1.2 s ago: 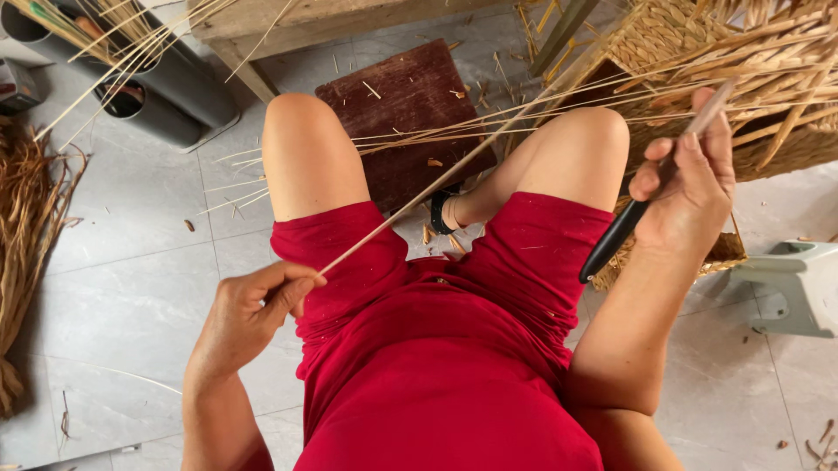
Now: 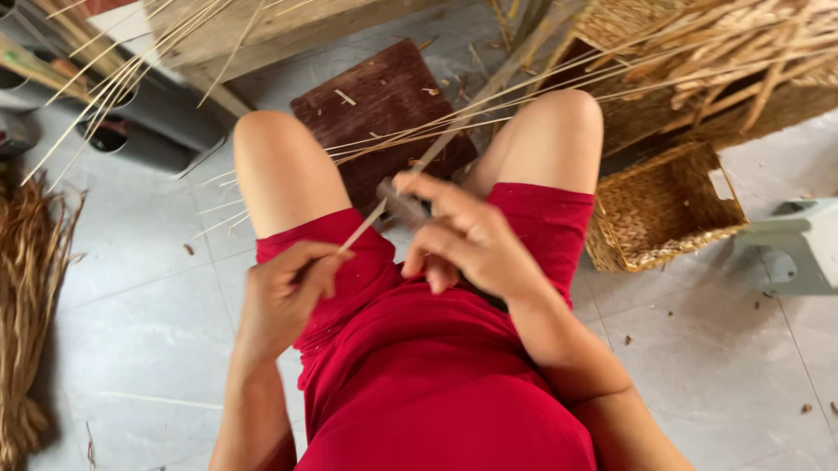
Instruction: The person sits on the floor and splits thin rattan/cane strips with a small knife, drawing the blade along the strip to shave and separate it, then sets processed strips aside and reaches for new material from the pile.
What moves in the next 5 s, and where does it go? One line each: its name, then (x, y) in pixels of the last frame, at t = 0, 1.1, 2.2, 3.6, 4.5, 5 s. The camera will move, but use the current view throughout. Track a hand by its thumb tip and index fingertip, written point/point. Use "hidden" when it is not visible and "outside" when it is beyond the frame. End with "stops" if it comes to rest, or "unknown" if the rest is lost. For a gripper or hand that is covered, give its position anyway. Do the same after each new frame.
black-handled knife: (429, 233) (462, 234) (595, 162) (443, 219) (494, 199) (511, 187)
thin pale rattan strip: (439, 147) (411, 167) (437, 185) (473, 152) (441, 182) (442, 177)
left hand: (333, 259)/(343, 255) (334, 251)/(341, 249) (302, 280)/(308, 276) (324, 258)/(330, 254) (336, 251)/(343, 245) (334, 255)/(337, 251)
right hand: (428, 235)/(411, 187) (445, 209)/(433, 174) (598, 124)/(590, 107) (437, 202)/(422, 183) (477, 172)/(462, 152) (509, 149)/(496, 133)

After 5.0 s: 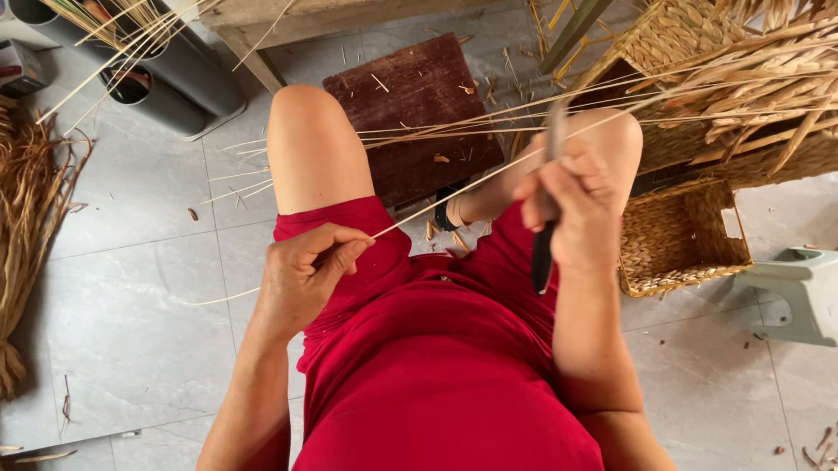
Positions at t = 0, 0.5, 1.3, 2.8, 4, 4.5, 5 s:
black-handled knife: (549, 199) (533, 205) (453, 235) (549, 197) (516, 220) (476, 245) (471, 238)
thin pale rattan strip: (482, 179) (491, 179) (513, 164) (492, 181) (484, 139) (487, 139) (505, 162)
left hand: (363, 241)/(366, 239) (384, 231)/(388, 227) (363, 250)/(368, 247) (386, 238)/(391, 234) (377, 224)/(382, 221) (380, 222)/(385, 221) (398, 233)/(401, 224)
right hand: (553, 162)/(542, 144) (526, 175)/(514, 153) (452, 234)/(441, 197) (547, 160)/(534, 138) (506, 200)/(511, 135) (468, 240)/(450, 203) (457, 221)/(445, 185)

